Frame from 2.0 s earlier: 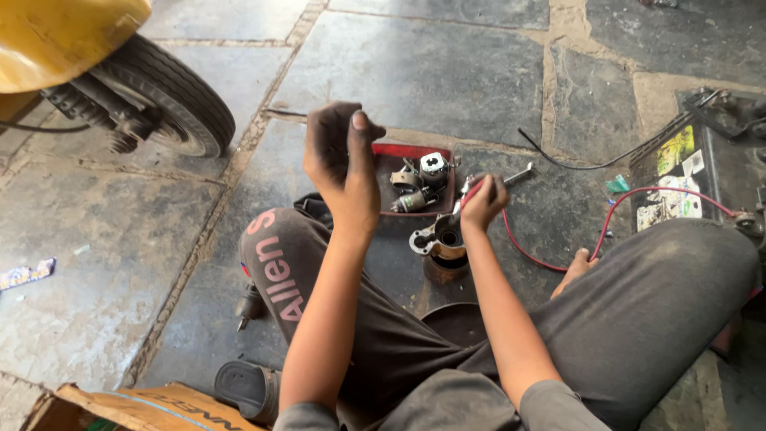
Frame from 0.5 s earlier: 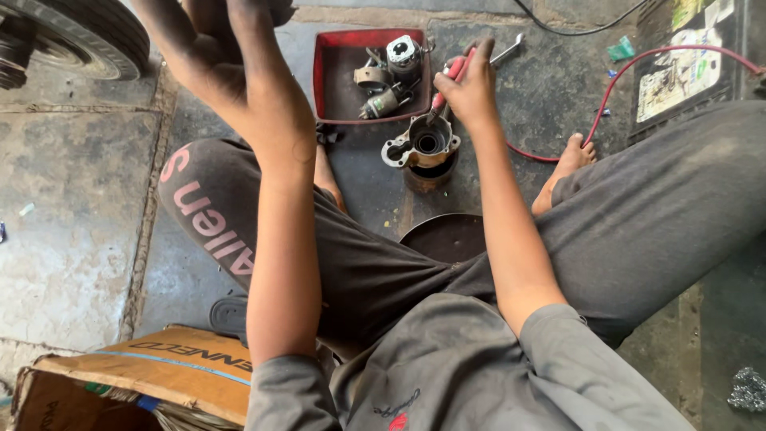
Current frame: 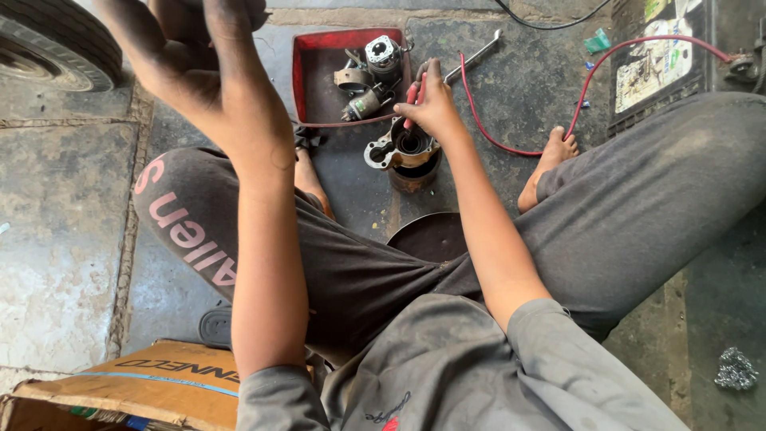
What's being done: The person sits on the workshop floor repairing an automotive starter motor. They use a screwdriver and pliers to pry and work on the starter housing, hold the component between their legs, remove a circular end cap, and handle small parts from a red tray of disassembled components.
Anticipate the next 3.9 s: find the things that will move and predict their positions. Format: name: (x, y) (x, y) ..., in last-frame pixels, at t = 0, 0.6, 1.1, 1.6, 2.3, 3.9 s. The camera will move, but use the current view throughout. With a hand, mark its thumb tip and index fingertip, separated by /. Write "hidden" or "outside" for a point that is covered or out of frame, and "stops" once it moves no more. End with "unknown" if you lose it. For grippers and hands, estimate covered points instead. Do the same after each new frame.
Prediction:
red-handled pliers: (414, 98) (417, 96) (417, 99) (419, 100) (431, 85) (419, 108)
left hand: outside outside outside (215, 2)/(170, 6) (215, 2)/(178, 9) (163, 5)/(130, 6)
right hand: (396, 106)/(420, 77) (403, 98)/(425, 73) (402, 101)/(424, 83) (403, 96)/(425, 82) (417, 76)/(445, 63) (403, 108)/(425, 91)

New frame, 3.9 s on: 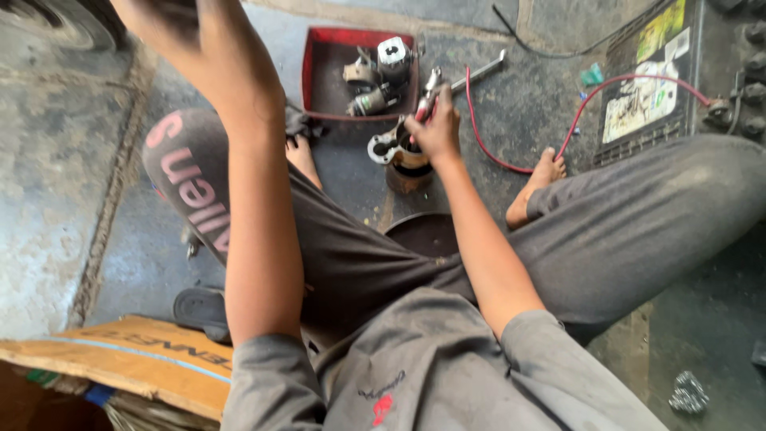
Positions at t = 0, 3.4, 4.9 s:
red-handled pliers: (423, 113) (444, 75) (430, 109)
right hand: (408, 110)/(431, 97) (427, 72)/(454, 65) (416, 107)/(438, 95)

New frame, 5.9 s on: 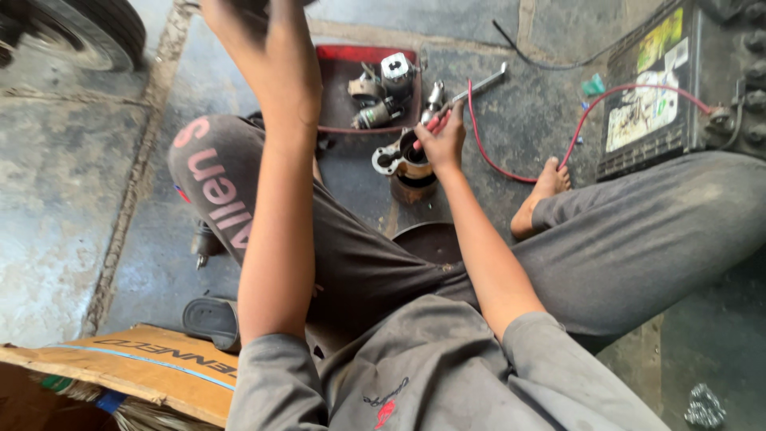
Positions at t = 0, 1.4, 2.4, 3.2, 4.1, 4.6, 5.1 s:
red-handled pliers: (429, 129) (436, 111) (429, 108) (431, 108) (425, 118) (422, 115) (430, 107)
right hand: (418, 121)/(440, 111) (426, 104)/(447, 94) (415, 106)/(434, 97) (416, 103)/(439, 95) (412, 110)/(435, 102) (408, 110)/(430, 99) (416, 103)/(439, 96)

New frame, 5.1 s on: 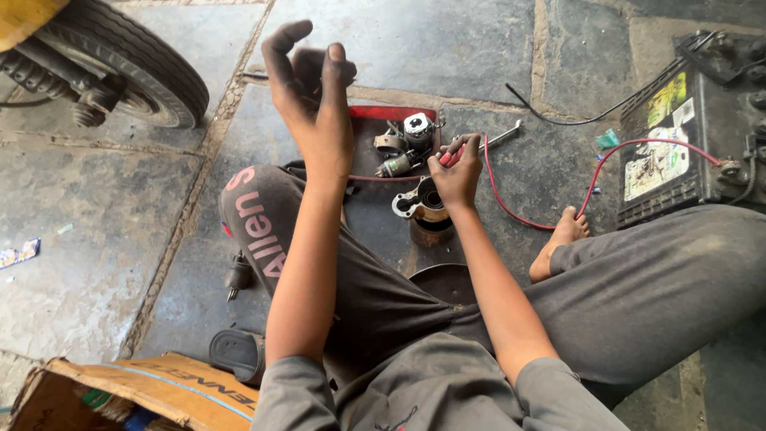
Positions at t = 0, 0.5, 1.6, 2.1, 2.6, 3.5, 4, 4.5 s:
red-handled pliers: (448, 158) (447, 160) (439, 165) (443, 160) (444, 165) (447, 172) (435, 184) (434, 186)
left hand: (337, 49)/(309, 29) (337, 48)/(310, 29) (338, 49)/(311, 30) (343, 48)/(319, 40) (341, 49)/(317, 37) (336, 55)/(309, 42) (344, 68)/(325, 65) (343, 72)/(323, 69)
right hand: (434, 154)/(455, 149) (432, 154)/(454, 146) (427, 161)/(447, 154) (432, 155)/(453, 150) (435, 164)/(453, 155) (436, 168)/(456, 160) (425, 185)/(437, 168) (421, 182)/(438, 168)

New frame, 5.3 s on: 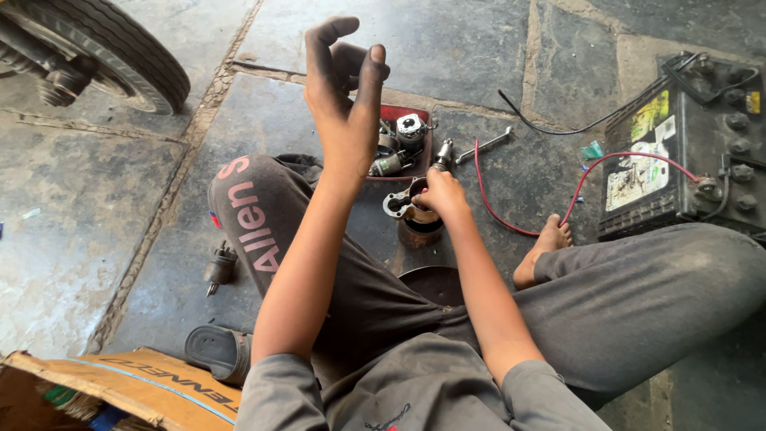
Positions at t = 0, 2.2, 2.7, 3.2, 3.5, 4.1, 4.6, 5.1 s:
red-handled pliers: (423, 195) (430, 194) (432, 190) (502, 182) (485, 228) (459, 244) stops
right hand: (413, 199)/(430, 184) (418, 193)/(436, 178) (420, 191)/(440, 177) (500, 162)/(524, 147) (481, 205)/(486, 195) (427, 192)/(420, 186) (425, 198)/(425, 192) (426, 201)/(421, 192)

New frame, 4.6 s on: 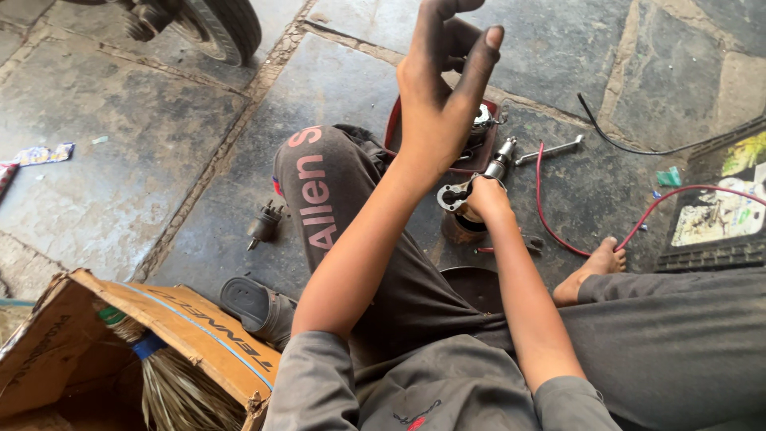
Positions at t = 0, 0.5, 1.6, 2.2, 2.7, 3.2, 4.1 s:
left hand: (497, 35)/(476, 13) (505, 39)/(487, 15) (504, 37)/(486, 13) (504, 42)/(485, 13) (507, 46)/(490, 15) (507, 48)/(491, 17) (512, 52)/(497, 23)

